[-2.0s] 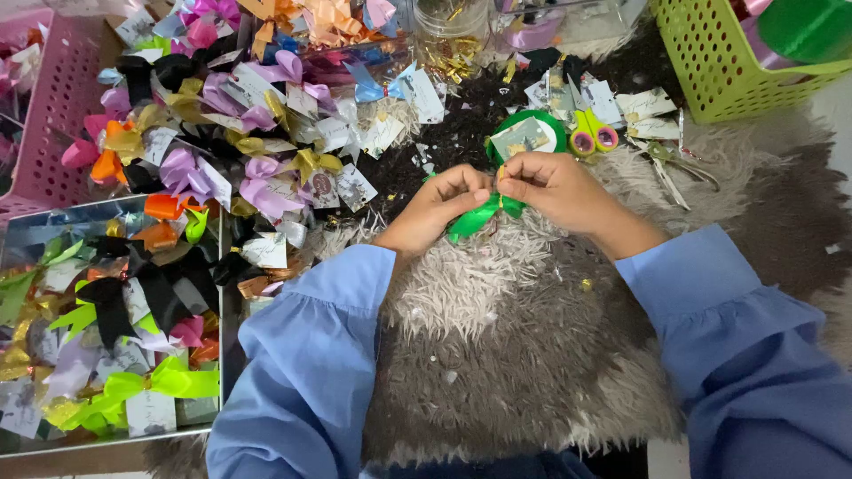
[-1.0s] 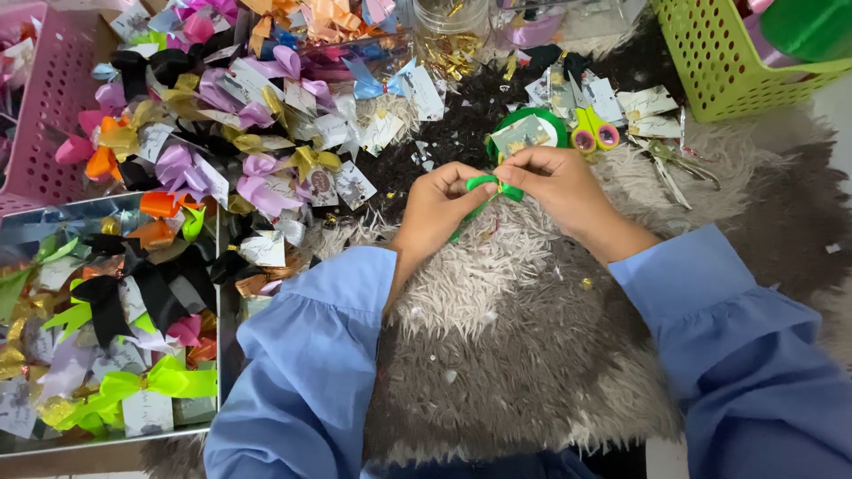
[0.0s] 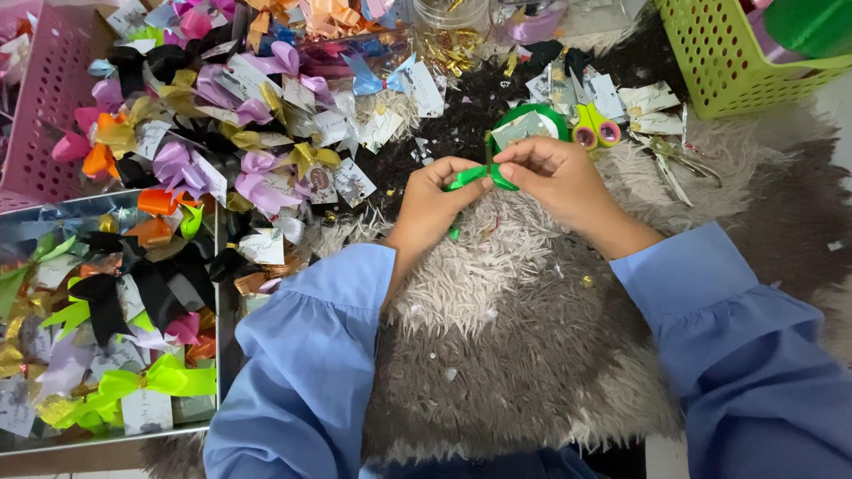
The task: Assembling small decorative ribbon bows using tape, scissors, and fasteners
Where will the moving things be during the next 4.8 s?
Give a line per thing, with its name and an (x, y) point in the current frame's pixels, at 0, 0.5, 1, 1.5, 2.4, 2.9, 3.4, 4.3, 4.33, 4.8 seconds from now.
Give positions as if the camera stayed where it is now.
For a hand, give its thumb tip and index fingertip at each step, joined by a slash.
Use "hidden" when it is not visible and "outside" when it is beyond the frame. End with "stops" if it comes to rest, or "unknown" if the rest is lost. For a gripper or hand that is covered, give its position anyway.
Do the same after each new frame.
green ribbon bow: (485, 176) (487, 184) (483, 180) (480, 174) (487, 189) (485, 178) (467, 186) (463, 151) (463, 150) (448, 144)
yellow and pink scissors: (592, 122) (592, 122) (592, 122) (592, 122) (592, 122) (592, 122) (592, 122) (595, 109) (602, 108) (617, 120)
left hand: (489, 186)/(482, 170) (500, 191)/(495, 172) (494, 185)/(489, 172) (488, 182)/(484, 166) (493, 193)/(491, 177) (493, 182)/(486, 169) (492, 181)/(488, 159) (466, 161)/(466, 142) (466, 162)/(464, 141) (457, 155)/(449, 135)
right hand: (503, 171)/(502, 157) (499, 176)/(498, 169) (498, 177)/(499, 158) (494, 181)/(492, 171) (496, 174)/(505, 146) (499, 174)/(492, 165) (495, 181)/(488, 175) (585, 125)/(578, 92) (597, 119)/(587, 88) (690, 78)/(674, 74)

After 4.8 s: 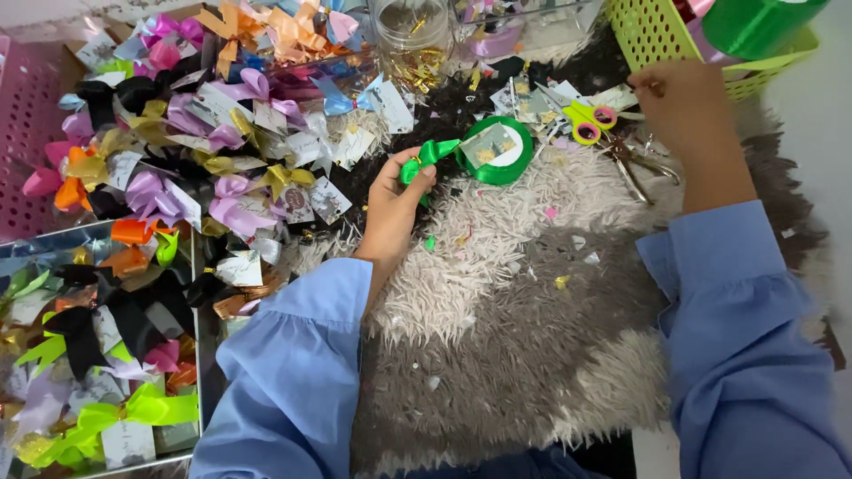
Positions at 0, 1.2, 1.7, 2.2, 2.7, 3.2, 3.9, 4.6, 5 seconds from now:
grey printed paper tag: hidden (564, 88) (555, 83) (546, 88) (568, 120) (550, 170) stops
left hand: (431, 169)/(423, 151) (420, 164)/(436, 168) (423, 164)/(430, 157) (438, 171)/(438, 163) (437, 170)/(437, 159) (429, 168)/(431, 157) (433, 171)/(436, 160) stops
right hand: (645, 87)/(631, 83) (565, 118)/(570, 86) (574, 91)/(579, 79) (567, 92)/(570, 81) (573, 107)/(563, 99) (542, 122)/(535, 111) (534, 129)/(542, 103) (579, 98)/(580, 81) (540, 128)/(543, 115)

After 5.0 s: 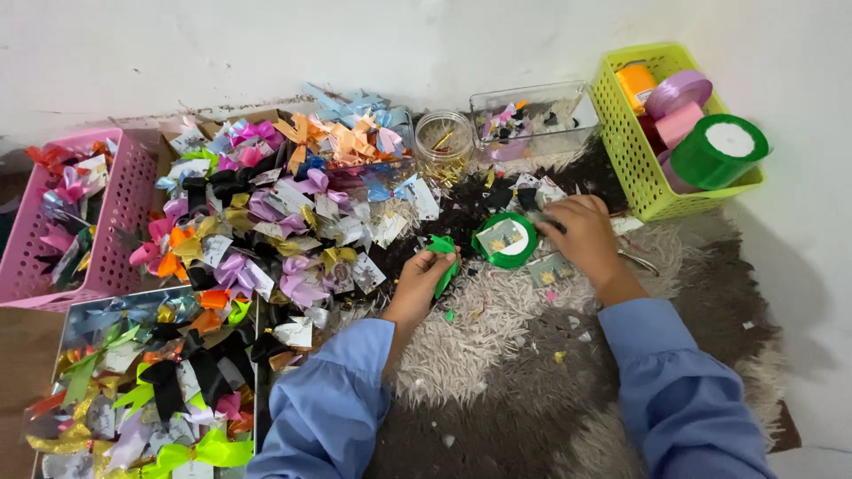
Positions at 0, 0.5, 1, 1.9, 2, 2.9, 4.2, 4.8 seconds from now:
green ribbon bow: (443, 253) (445, 250) (435, 230) (442, 241) (440, 240) (449, 243) (471, 255) (477, 259)
grey printed paper tag: (550, 194) (551, 192) (499, 235) (485, 244) (484, 247) (481, 249) (492, 250) (495, 256)
left hand: (458, 254)/(460, 252) (460, 250)/(457, 256) (447, 231)/(443, 233) (449, 238)/(443, 231) (446, 237)/(438, 232) (457, 243)/(448, 239) (474, 261)/(468, 248) (481, 269)/(476, 251)
right hand: (542, 223)/(545, 213) (569, 199)/(566, 195) (528, 230)/(521, 219) (503, 247)/(510, 239) (499, 253)/(510, 243) (496, 252)/(505, 244) (480, 263)/(486, 249) (483, 258)/(491, 254)

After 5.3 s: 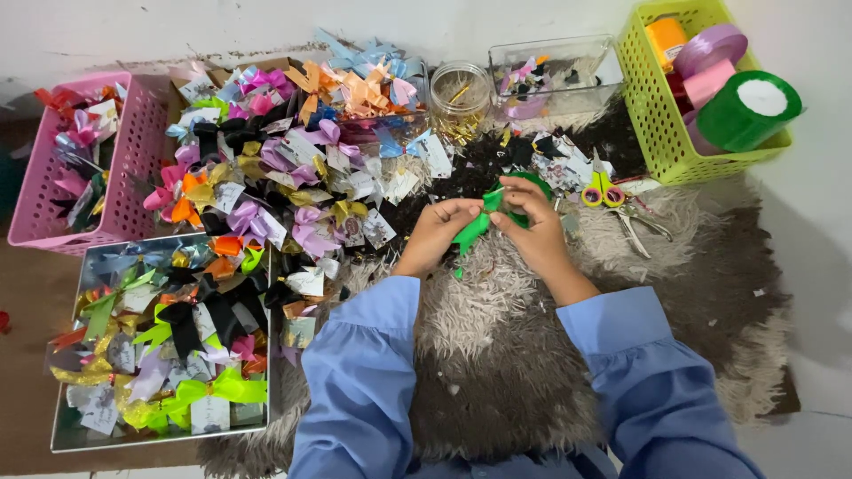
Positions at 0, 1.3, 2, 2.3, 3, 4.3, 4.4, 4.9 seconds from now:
green ribbon bow: (483, 214) (487, 201) (486, 205) (484, 196) (496, 202) stops
grey printed paper tag: hidden (483, 234) (482, 235) (491, 218) (484, 212) hidden hidden (467, 198)
left hand: (478, 209)/(483, 201) (475, 204)/(477, 208) (470, 205)/(475, 199) (479, 221)/(472, 186) (488, 224)/(479, 184) (494, 223)/(486, 188) (487, 213)/(484, 190) (493, 223)/(469, 176)
right hand: (491, 215)/(499, 202) (492, 224)/(502, 196) (489, 224)/(499, 197) (500, 210)/(511, 193) (505, 208)/(514, 196) (506, 216)/(500, 213) (516, 206)/(502, 194) (513, 202)/(514, 193)

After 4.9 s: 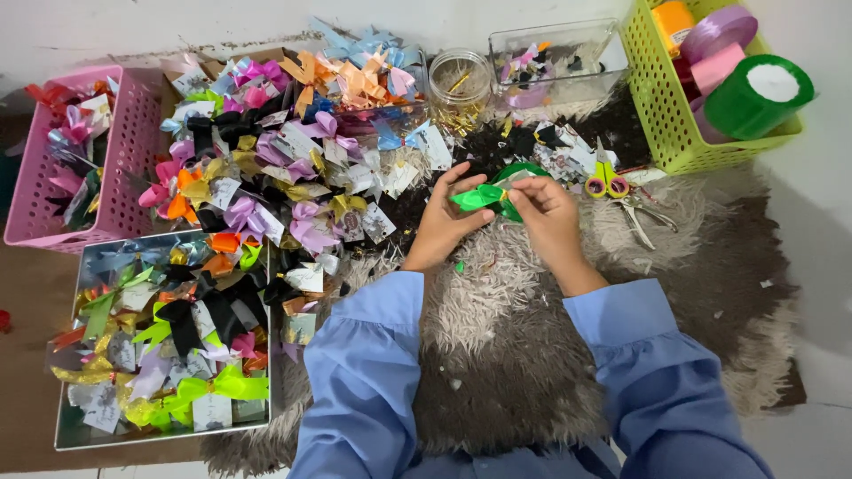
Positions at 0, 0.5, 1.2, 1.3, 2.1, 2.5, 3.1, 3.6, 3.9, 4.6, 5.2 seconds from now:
green ribbon bow: (490, 197) (484, 198) (481, 195) (483, 194) (482, 194) (478, 193) (481, 195) (472, 195) (470, 193) (488, 196) (499, 195)
left hand: (493, 215)/(468, 167) (482, 200)/(477, 197) (475, 195)/(468, 204) (485, 201)/(475, 207) (479, 195)/(471, 186) (470, 188)/(464, 189) (491, 203)/(480, 186) (480, 194)/(472, 188) (477, 192)/(467, 187) (492, 200)/(488, 194) (500, 201)/(495, 203)
right hand: (513, 193)/(514, 184) (497, 202)/(498, 188) (493, 206)/(492, 190) (494, 204)/(495, 189) (498, 203)/(497, 179) (489, 207)/(500, 196) (495, 207)/(500, 201) (478, 219)/(486, 219) (475, 221)/(480, 221) (502, 200)/(503, 197) (511, 190)/(510, 192)

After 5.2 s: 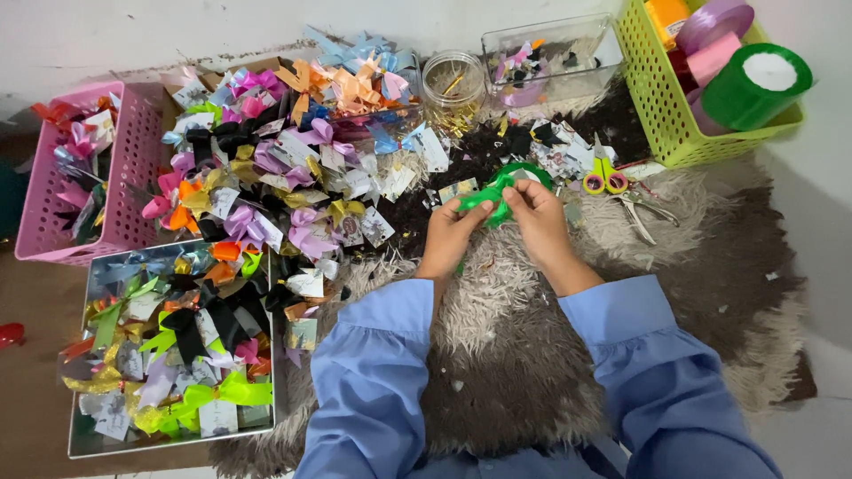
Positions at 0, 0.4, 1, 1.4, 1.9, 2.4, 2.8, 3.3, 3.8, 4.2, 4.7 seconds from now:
green ribbon bow: (493, 196) (495, 196) (478, 189) (473, 189) (464, 191) (461, 190) (481, 192) (489, 196) (496, 203) (494, 201) (488, 194)
left hand: (493, 202)/(489, 203) (489, 208)/(477, 182) (488, 204)/(472, 181) (479, 196)/(467, 186) (478, 196)/(466, 193) (466, 195)/(457, 196) (487, 204)/(475, 181) (480, 202)/(461, 174) (487, 202)/(485, 198) (479, 199)/(480, 205) (480, 198)/(475, 184)
right hand: (505, 190)/(504, 192) (506, 188)/(511, 183) (494, 200)/(500, 180) (487, 208)/(498, 189) (474, 217)/(488, 197) (467, 227)/(482, 202) (498, 197)/(497, 193) (497, 203)/(501, 195) (493, 212)/(497, 200) (494, 206)/(496, 199) (502, 202)/(497, 184)

